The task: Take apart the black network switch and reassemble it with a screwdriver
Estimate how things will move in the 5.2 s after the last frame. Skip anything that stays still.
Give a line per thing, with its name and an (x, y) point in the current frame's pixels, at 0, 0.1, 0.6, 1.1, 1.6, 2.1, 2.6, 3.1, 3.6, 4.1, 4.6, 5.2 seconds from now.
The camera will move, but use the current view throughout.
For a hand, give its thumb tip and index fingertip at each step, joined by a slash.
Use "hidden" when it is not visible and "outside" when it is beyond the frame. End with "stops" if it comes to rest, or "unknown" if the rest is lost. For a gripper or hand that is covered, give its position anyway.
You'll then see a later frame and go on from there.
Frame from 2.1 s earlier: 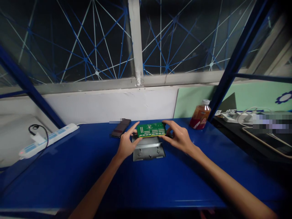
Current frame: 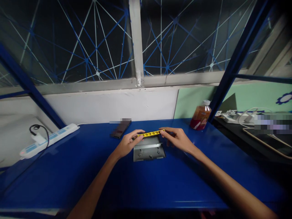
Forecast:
green circuit board with yellow ports: (150, 134) (150, 136) (151, 133) (151, 136) (150, 138) (150, 139) (150, 138) (148, 136) (151, 149) (150, 152) stops
left hand: (142, 136)/(145, 132) (142, 139)/(144, 130) (141, 139)/(141, 126) (141, 144)/(140, 130) (139, 133)/(135, 145) (139, 131)/(136, 146) (140, 140)/(142, 137) (138, 141)/(139, 127) (143, 158)/(142, 143) (144, 163)/(142, 150) (144, 164)/(142, 153) (144, 162)/(142, 151)
right hand: (162, 133)/(159, 131) (162, 135)/(159, 129) (163, 138)/(160, 125) (163, 141)/(160, 128) (161, 132)/(162, 141) (162, 132)/(163, 143) (162, 138)/(159, 135) (161, 143)/(159, 127) (162, 157)/(160, 140) (162, 159)/(159, 144) stops

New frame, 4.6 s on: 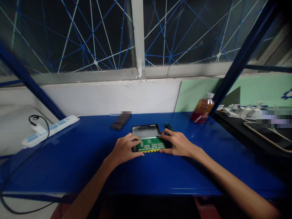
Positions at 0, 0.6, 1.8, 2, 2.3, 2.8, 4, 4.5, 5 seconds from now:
green and black screwdriver: (170, 128) (170, 128) (174, 124) (177, 121) (178, 117) (175, 119) (169, 117) stops
left hand: (144, 155)/(141, 144) (143, 152)/(142, 143) (156, 153)/(155, 141) (156, 152)/(155, 140) (158, 153)/(157, 141) (160, 155)/(158, 141) (159, 142)/(158, 144) stops
right hand: (161, 151)/(159, 137) (161, 151)/(159, 136) (167, 123)/(169, 123) (171, 116)/(173, 116) (177, 111)/(177, 111) (174, 113)/(174, 112) (173, 113)/(172, 111) (173, 116)/(174, 110) (171, 119)/(173, 111)

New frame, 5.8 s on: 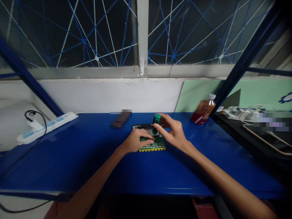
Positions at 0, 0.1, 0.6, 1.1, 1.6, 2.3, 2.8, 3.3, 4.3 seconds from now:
right hand: (156, 126)/(156, 117) (156, 127)/(156, 118) (154, 130)/(154, 119) (154, 135)/(152, 115) (154, 133)/(152, 115) (156, 134)/(151, 116) stops

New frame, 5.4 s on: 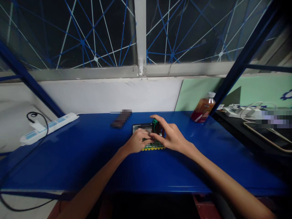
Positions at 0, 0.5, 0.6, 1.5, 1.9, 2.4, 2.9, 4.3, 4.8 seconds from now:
green and black screwdriver: (155, 127) (161, 122) (168, 115) (174, 117) (176, 114) (175, 113) (171, 115) (169, 116) (168, 118)
left hand: (156, 140)/(155, 143) (154, 154)/(153, 139) (155, 153)/(154, 139) (155, 151)/(154, 140) (155, 151)/(154, 140) (158, 144)/(156, 137) (157, 138)/(154, 143) (157, 139)/(154, 142) (157, 140)/(156, 141)
right hand: (154, 134)/(151, 117) (159, 126)/(161, 108) (165, 121)/(170, 103) (172, 118)/(173, 106) (173, 117)/(174, 104) (172, 115)/(177, 101) (166, 118)/(172, 103) (164, 120)/(170, 105) (163, 121)/(169, 105)

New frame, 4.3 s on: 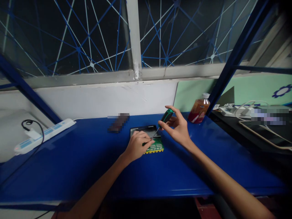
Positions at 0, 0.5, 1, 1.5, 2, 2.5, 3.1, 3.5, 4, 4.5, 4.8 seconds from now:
left hand: (154, 142)/(152, 146) (155, 143)/(153, 144) (157, 154)/(156, 143) (155, 143)/(154, 141) (153, 140)/(153, 141) (153, 139)/(153, 140) (152, 139)/(154, 141) (153, 140)/(154, 142) (157, 150)/(156, 140) (158, 153)/(156, 141) (157, 153)/(157, 141)

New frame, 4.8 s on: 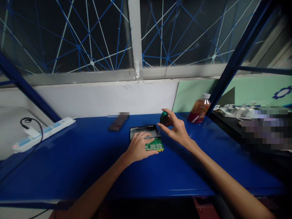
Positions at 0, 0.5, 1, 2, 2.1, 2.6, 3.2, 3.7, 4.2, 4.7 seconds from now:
left hand: (157, 153)/(157, 141) (158, 153)/(156, 141) (158, 152)/(156, 141) (159, 150)/(156, 141) (159, 150)/(156, 141) (154, 142)/(155, 142) (159, 132)/(159, 134) (160, 134)/(160, 135) stops

